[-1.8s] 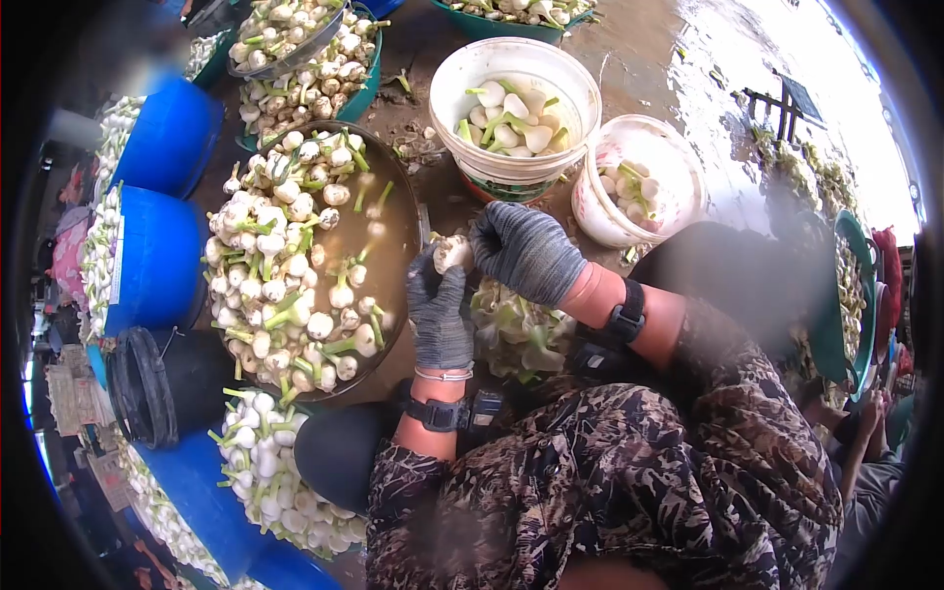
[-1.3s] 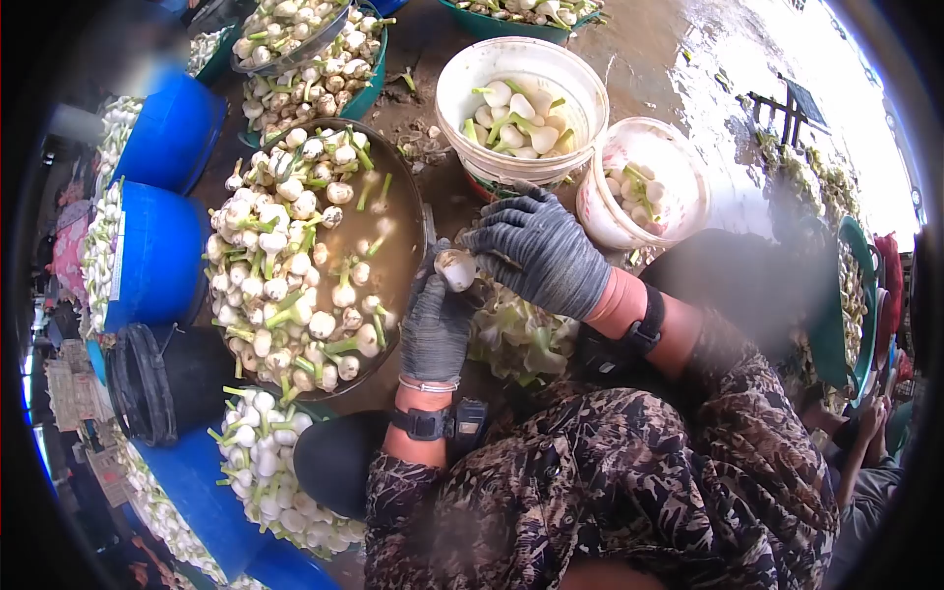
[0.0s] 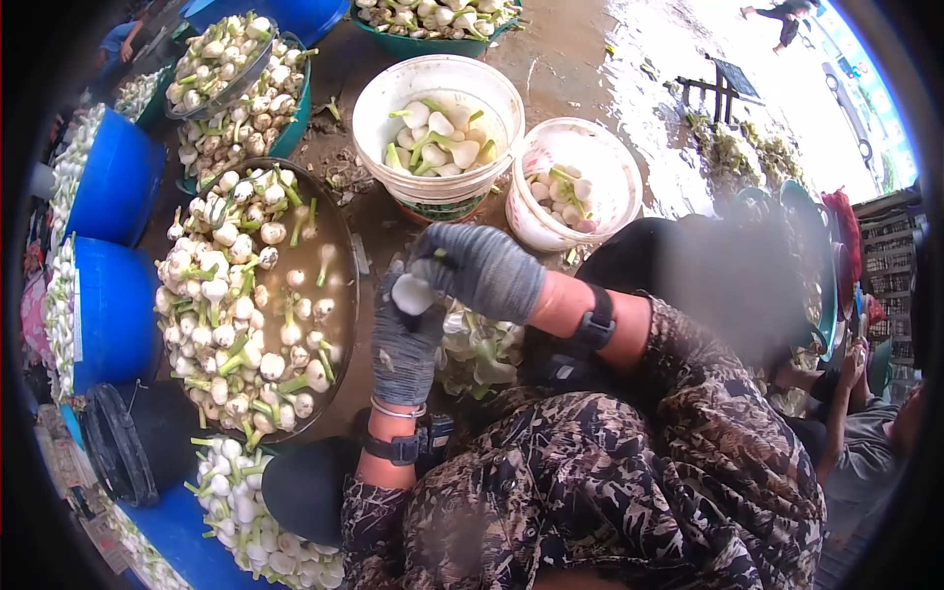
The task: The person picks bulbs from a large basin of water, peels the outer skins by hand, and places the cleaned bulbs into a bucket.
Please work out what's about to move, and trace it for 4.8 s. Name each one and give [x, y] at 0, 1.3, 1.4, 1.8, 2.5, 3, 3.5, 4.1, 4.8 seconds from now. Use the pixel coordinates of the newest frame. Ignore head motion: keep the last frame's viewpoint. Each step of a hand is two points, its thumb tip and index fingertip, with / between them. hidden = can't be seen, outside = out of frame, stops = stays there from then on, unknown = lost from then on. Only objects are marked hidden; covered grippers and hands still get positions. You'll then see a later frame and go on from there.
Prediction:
garlic bulb with green stem: [413, 294] [373, 274] [381, 272] [388, 282] [381, 304] [409, 318] [409, 320] [404, 303] hidden
left hand: [432, 299]/[400, 264] [377, 292]/[368, 267] [382, 287]/[371, 264] [394, 292]/[387, 281] [380, 314]/[377, 275] [430, 336]/[413, 287] [429, 333]/[399, 275] [412, 311]/[395, 271] [399, 315]/[376, 283]
right hand: [419, 270]/[424, 258] [392, 244]/[391, 236] [411, 247]/[407, 234] [412, 268]/[419, 259] [417, 260]/[410, 245] [414, 300]/[422, 291] [407, 301]/[411, 286] [443, 273]/[449, 263] [432, 214]/[432, 181]

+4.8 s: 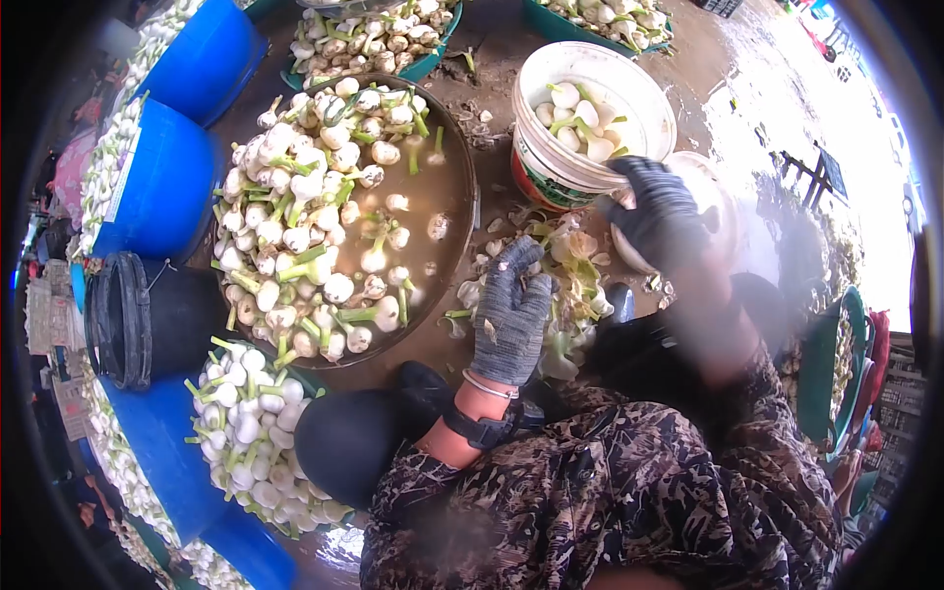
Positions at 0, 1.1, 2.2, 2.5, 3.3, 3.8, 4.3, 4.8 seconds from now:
large garlic bulb with long green stem: [438, 226] [513, 244] [514, 265] [528, 271] [514, 266] [525, 292] [514, 273] [532, 291]
left hand: [544, 282]/[526, 242] [517, 250]/[504, 224] [518, 263]/[524, 233] [556, 285]/[547, 241] [548, 288]/[517, 227] [551, 310]/[540, 251] [545, 286]/[521, 227] [564, 307]/[548, 264]
right hand: [606, 198]/[614, 168] [579, 217]/[555, 232] [561, 263]/[566, 250] [555, 257]/[560, 253] [559, 279]/[565, 265] [584, 231]/[590, 226] [552, 299]/[551, 303] [573, 247]/[580, 246]

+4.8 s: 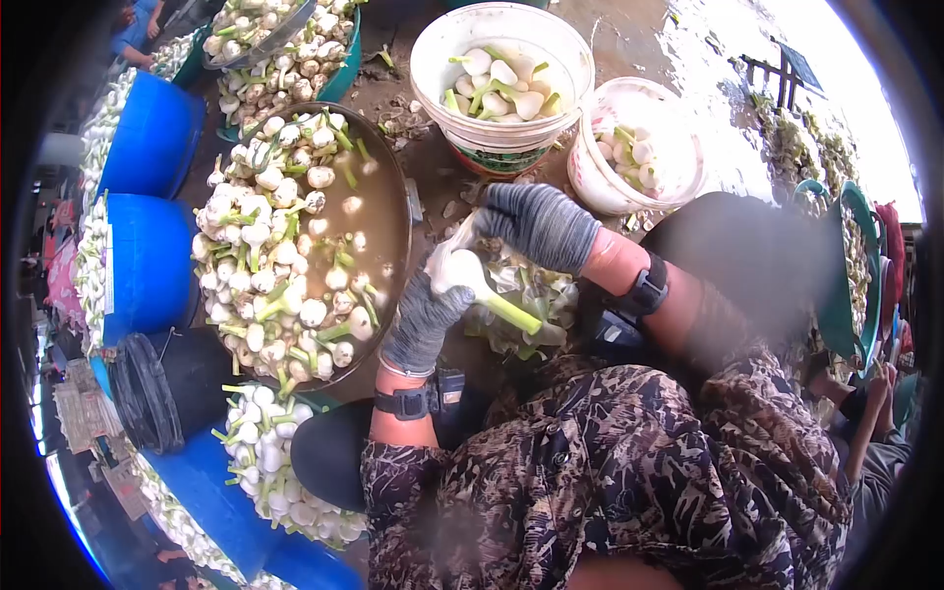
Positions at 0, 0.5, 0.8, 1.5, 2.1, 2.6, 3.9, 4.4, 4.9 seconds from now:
large garlic bulb with long green stem: [462, 274] [439, 286] [430, 258] [431, 247] [439, 243] [435, 244] [422, 230] [428, 255] [464, 280]
left hand: [479, 287]/[462, 245] [408, 257]/[433, 253] [379, 257]/[410, 241] [453, 249]/[430, 232] [455, 250]/[430, 227] [441, 250]/[418, 230] [440, 241]/[409, 218] [422, 264]/[424, 224] [490, 295]/[457, 224]
right hand: [479, 221]/[493, 216] [469, 302]/[470, 277] [463, 264]/[456, 240] [466, 237]/[471, 225] [472, 233]/[477, 221] [481, 220]/[483, 208] [453, 210]/[461, 202] [470, 223]/[458, 196] [473, 244]/[485, 237]

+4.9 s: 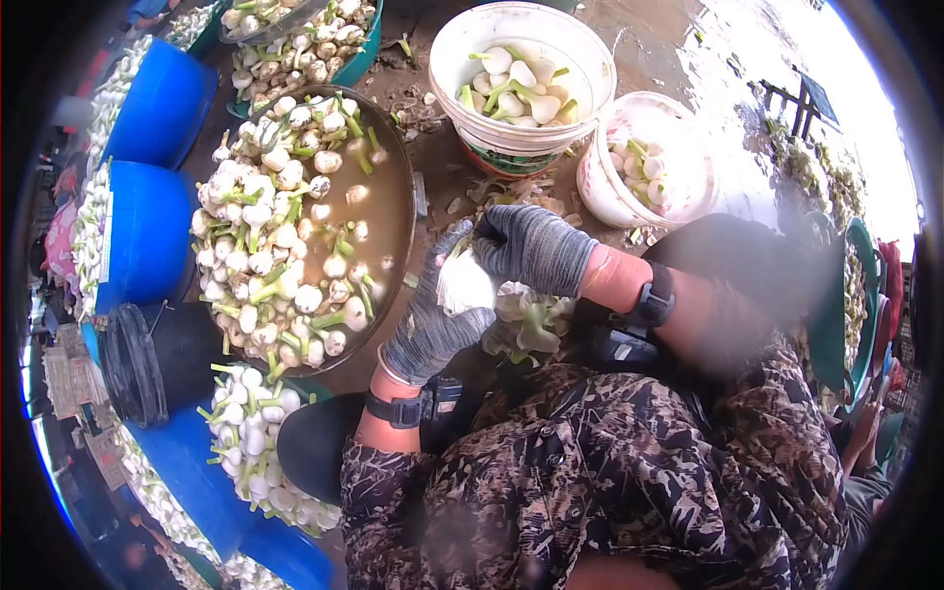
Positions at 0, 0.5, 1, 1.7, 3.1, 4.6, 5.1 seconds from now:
large garlic bulb with long green stem: [466, 283] [461, 265] [466, 263] [460, 260] hidden hidden hidden
garlic bulb with green stem: hidden hidden hidden hidden [352, 206] [439, 231] [439, 230]
left hand: [492, 301]/[465, 226] [483, 290]/[462, 251] [475, 298]/[452, 217] [461, 276]/[453, 242] [349, 271]/[322, 259] [448, 243]/[430, 216] [430, 244]/[422, 212]
right hand: [479, 247]/[491, 241] [474, 241]/[481, 230] [481, 217]/[487, 212] [520, 179]/[527, 172] [351, 233]/[345, 188] [456, 212]/[467, 204] [460, 210]/[463, 203]

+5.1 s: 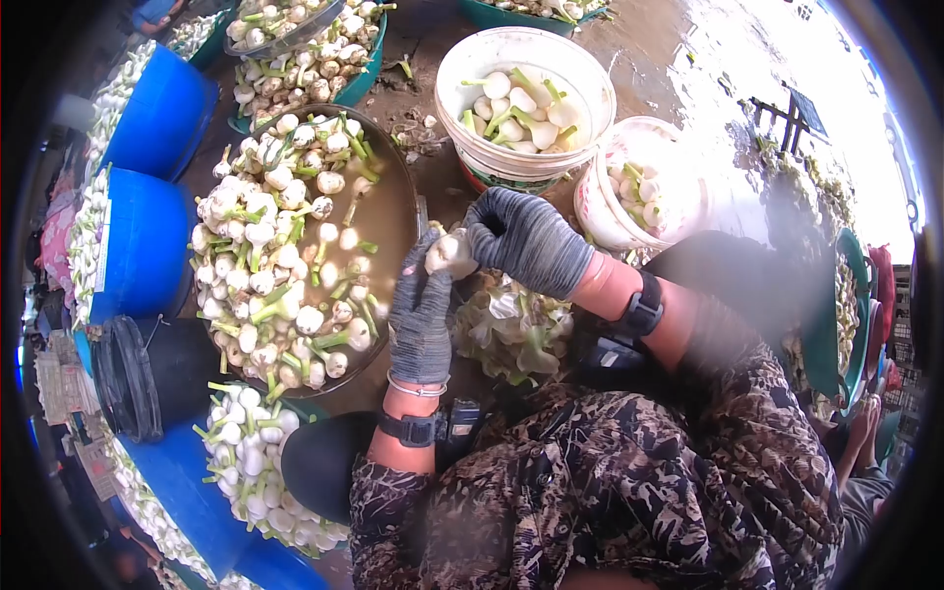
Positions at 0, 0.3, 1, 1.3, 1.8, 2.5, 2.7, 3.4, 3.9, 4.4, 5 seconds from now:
garlic bulb with green stem: [450, 255] [440, 255] [468, 285] [451, 268] [454, 274] [454, 272] [473, 279] [462, 288] [428, 262] [521, 234] hidden
left hand: [442, 269]/[432, 236] [416, 271]/[416, 230] [483, 296]/[466, 240] [482, 281]/[443, 241] [480, 286]/[443, 242] [470, 289]/[450, 241] [479, 292]/[469, 245] [473, 295]/[459, 252] [419, 267]/[412, 235] [518, 277]/[515, 246] [373, 296]/[373, 274]
right hand: [472, 235]/[474, 229] [513, 197]/[513, 203] [486, 267]/[486, 257] [485, 258]/[493, 246] [475, 261]/[484, 251] [480, 263]/[485, 251] [484, 263]/[494, 248] [467, 285]/[481, 266] [488, 249]/[491, 236] [517, 220]/[519, 209] [351, 255]/[374, 239]

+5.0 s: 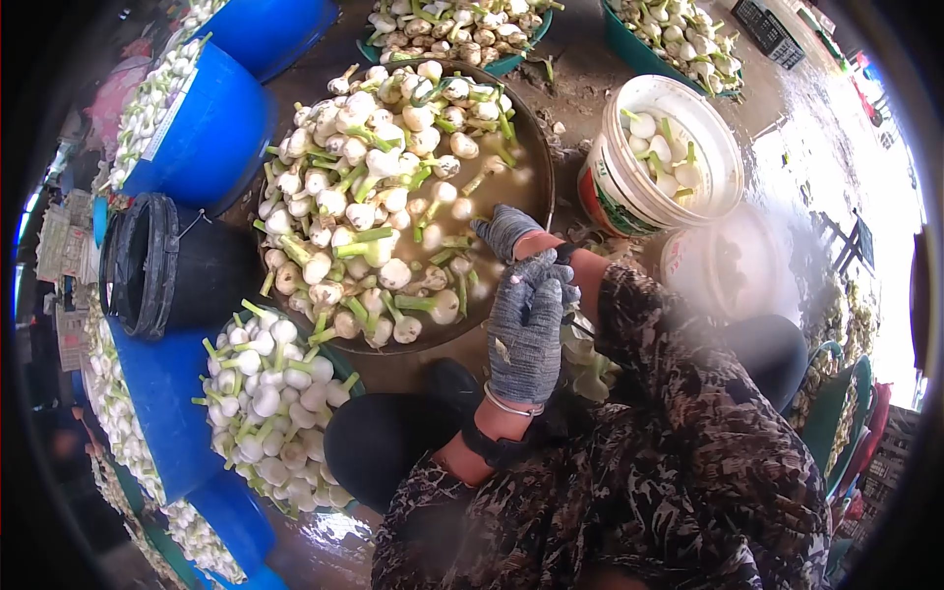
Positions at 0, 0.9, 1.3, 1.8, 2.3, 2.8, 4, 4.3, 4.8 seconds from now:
garlic bulb with green stem: hidden [619, 262] [623, 265] [619, 277] [623, 293] [624, 298] [710, 249] hidden hidden
left hand: [555, 282]/[555, 260] [623, 268]/[605, 244] [620, 273]/[605, 247] [610, 277]/[607, 250] [640, 308]/[620, 268] [638, 315]/[632, 261] [650, 326]/[648, 274] [628, 314]/[625, 276] [529, 307]/[530, 280]
right hand: [470, 226]/[493, 219] [671, 263]/[672, 260] [662, 268]/[666, 263] [674, 247]/[680, 248] [645, 291]/[653, 283] [634, 279]/[642, 270] [698, 256]/[701, 254] [659, 231]/[664, 214] [442, 226]/[459, 228]

